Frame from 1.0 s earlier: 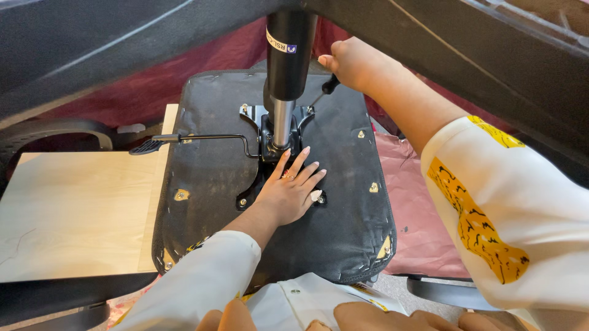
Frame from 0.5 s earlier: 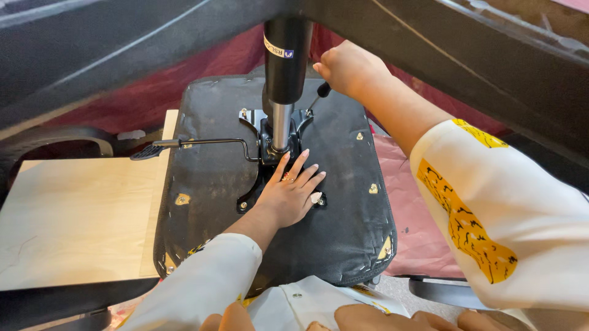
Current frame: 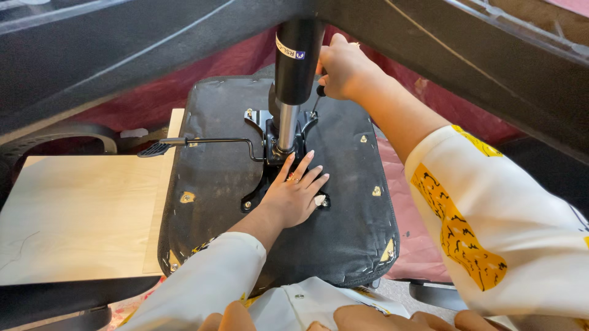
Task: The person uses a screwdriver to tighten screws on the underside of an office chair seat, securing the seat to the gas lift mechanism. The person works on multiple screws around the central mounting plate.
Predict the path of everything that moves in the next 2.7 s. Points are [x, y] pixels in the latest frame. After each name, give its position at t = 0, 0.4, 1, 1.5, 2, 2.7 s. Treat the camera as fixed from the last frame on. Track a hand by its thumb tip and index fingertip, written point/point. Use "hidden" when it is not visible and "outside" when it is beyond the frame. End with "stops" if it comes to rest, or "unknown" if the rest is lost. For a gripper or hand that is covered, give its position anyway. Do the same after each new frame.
black-handled screwdriver: [322, 90] [333, 92] [339, 90] [337, 89] [331, 87] [329, 89]
right hand: [327, 85]/[323, 73] [331, 64]/[347, 75] [338, 72]/[362, 76] [345, 88]/[345, 70] [322, 68]/[345, 72] [340, 80]/[334, 79]

